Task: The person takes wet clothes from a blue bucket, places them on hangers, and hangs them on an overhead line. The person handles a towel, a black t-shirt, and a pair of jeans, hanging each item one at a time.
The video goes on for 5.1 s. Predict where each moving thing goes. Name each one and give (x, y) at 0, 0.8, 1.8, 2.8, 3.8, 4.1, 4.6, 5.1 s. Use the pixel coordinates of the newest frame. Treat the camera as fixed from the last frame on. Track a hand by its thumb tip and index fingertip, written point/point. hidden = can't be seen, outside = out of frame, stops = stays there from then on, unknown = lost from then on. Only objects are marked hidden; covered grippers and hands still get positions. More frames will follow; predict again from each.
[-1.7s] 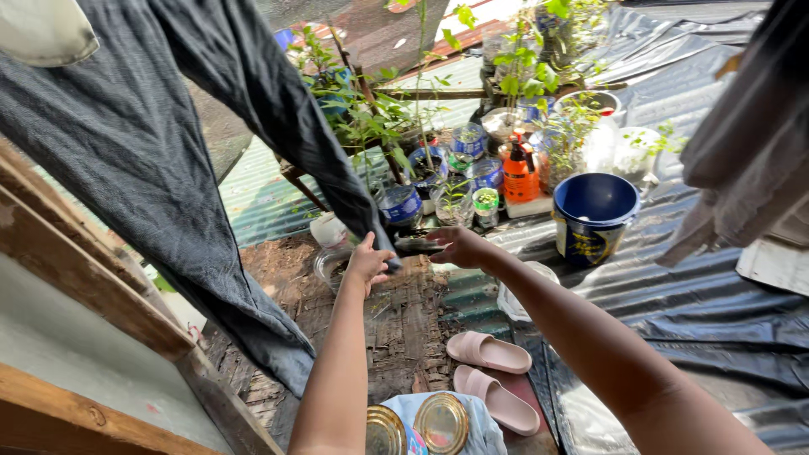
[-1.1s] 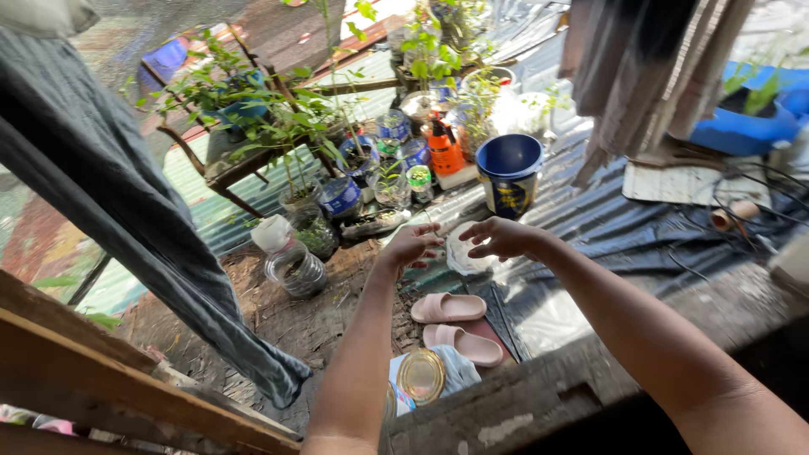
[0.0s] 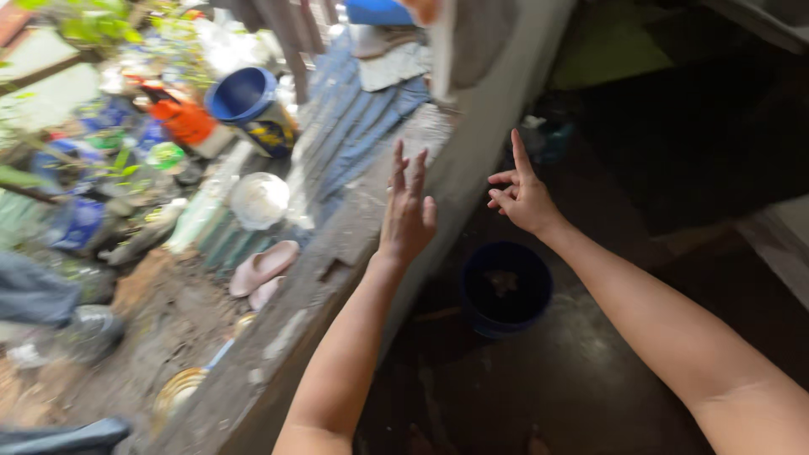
black pants: hidden (522, 277) (518, 311) (574, 221) (630, 161) (560, 154) (536, 221) (557, 202)
left hand: (426, 202)/(421, 150) (486, 261)/(487, 249) (508, 284)/(495, 291) (587, 198)/(593, 186) (640, 101)/(642, 92) (581, 70)/(581, 68) (519, 257)/(498, 197) (561, 215)/(545, 195)
right hand: (495, 193)/(519, 133) (581, 269)/(575, 240) (570, 285)/(558, 260) (554, 258)/(559, 234) (551, 269)/(556, 227) (543, 226)/(545, 222) (557, 212)/(567, 188) (545, 206)/(588, 165)

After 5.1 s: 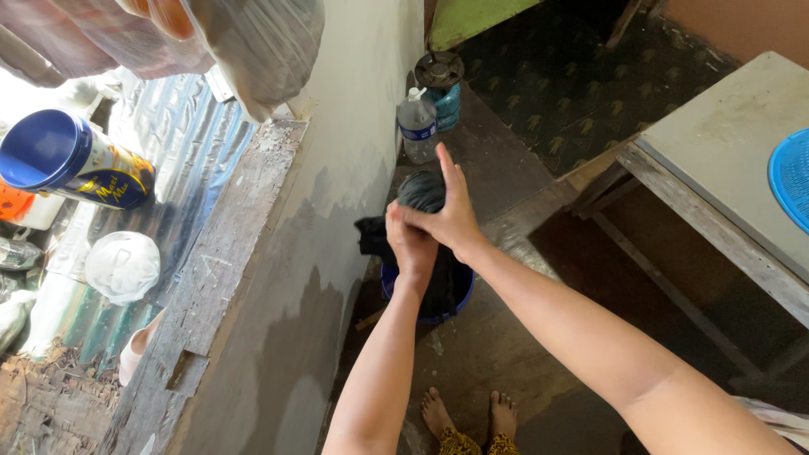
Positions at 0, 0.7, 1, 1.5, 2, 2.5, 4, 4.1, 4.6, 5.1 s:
black pants: (417, 202) (427, 221) (431, 225) (433, 229) (415, 210) (427, 195) (416, 168) (414, 165) (409, 166) (404, 191)
left hand: (430, 212)/(407, 196) (443, 237)/(435, 225) (447, 245)/(439, 229) (447, 246)/(440, 233) (437, 219)/(431, 205) (448, 197)/(422, 202) (420, 222)/(399, 207) (423, 223)/(408, 212) (435, 229)/(423, 216) (435, 201)/(428, 189)
right hand: (399, 213)/(430, 156) (406, 205)/(410, 208) (411, 197)/(421, 215) (416, 197)/(421, 211) (447, 208)/(410, 205) (407, 241)/(412, 223) (403, 215)/(401, 205) (405, 209)/(402, 200) (406, 199)/(398, 194) (427, 213)/(421, 227)

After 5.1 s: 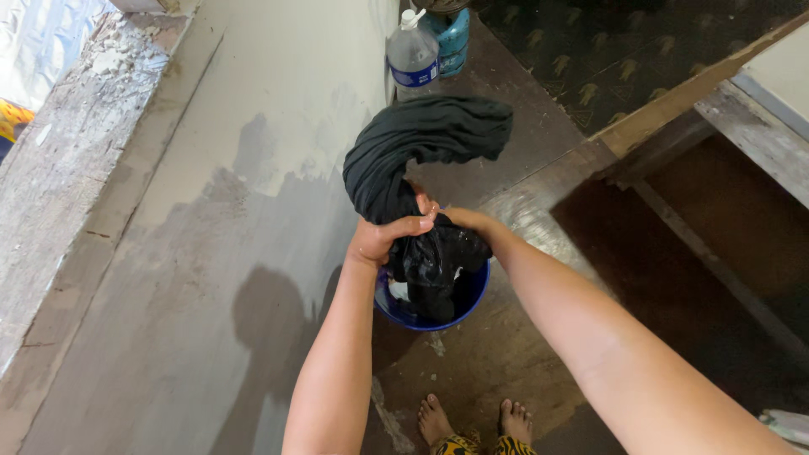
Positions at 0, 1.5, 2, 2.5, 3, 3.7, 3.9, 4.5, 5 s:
black pants: (392, 190) (422, 225) (410, 228) (410, 225) (434, 216) (411, 235) (415, 225) (413, 253) (407, 127)
left hand: (426, 226)/(418, 206) (408, 218)/(392, 187) (395, 199)/(410, 198) (420, 211)/(423, 204) (450, 243)/(425, 215) (406, 209)/(399, 209) (373, 184)/(382, 184) (385, 180)/(399, 184) (307, 45)/(290, 64)
right hand: (428, 209)/(420, 224) (472, 196)/(461, 203) (430, 231)/(431, 202) (409, 307)/(408, 300) (408, 324)/(408, 313) (437, 282)/(435, 267) (477, 198)/(467, 197) (443, 222)/(438, 188) outside

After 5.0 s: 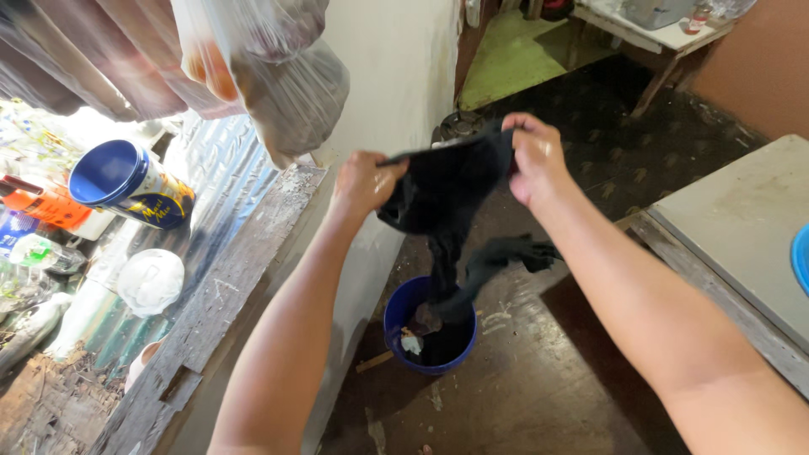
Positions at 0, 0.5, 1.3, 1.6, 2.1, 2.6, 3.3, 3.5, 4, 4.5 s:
black pants: (445, 202) (484, 155) (514, 190) (534, 167) (481, 180) (457, 175) (458, 229) (450, 228) (388, 223) (366, 220)
left hand: (405, 163)/(391, 169) (358, 46)/(372, 60) (502, 156)/(464, 87) (492, 57)/(496, 64) (394, 24)/(395, 13) (293, 62)/(275, 43) (324, 54)/(344, 77) (447, 115)/(401, 81) (377, 83)/(357, 53) (337, 85)/(305, 48)
right hand: (498, 139)/(505, 128) (545, 69)/(543, 32) (572, 19)/outside (557, 72)/outside (601, 128)/(576, 130) outside (538, 39)/(546, 34) (460, 24)/(472, 19) outside outside

